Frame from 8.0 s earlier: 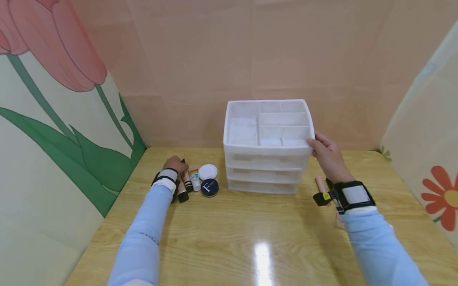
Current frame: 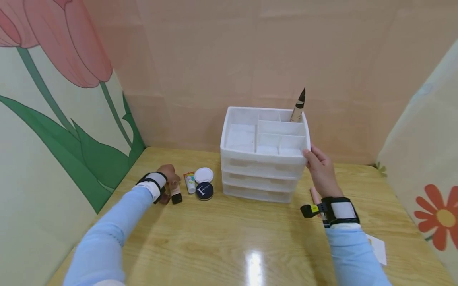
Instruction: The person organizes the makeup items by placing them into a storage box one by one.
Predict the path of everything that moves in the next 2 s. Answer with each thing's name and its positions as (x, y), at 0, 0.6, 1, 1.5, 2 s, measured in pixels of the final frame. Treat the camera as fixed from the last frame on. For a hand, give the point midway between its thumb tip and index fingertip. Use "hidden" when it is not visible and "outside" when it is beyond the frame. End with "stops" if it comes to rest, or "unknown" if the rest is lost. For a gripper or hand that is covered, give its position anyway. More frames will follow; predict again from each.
wide beige foundation tube with black cap: (175, 191) (176, 191) (174, 191) (177, 183) (180, 164)
left hand: (189, 177) (190, 181) (190, 179) (191, 168) (194, 151)

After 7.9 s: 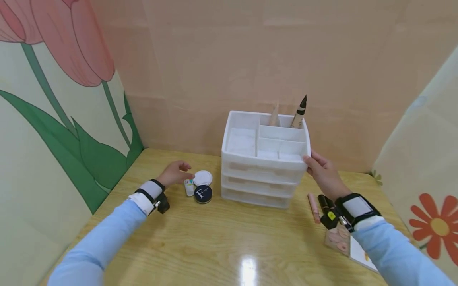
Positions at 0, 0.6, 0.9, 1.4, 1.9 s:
left hand: (204, 172) (201, 178) (200, 177) (202, 180) (203, 182)

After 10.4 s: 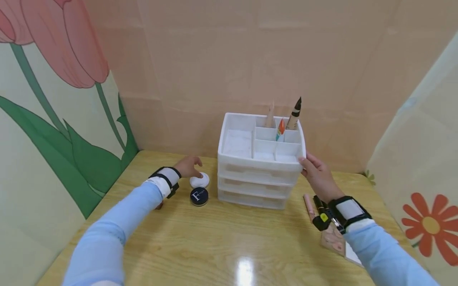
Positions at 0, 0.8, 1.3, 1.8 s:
left hand: (213, 171) (219, 179) stops

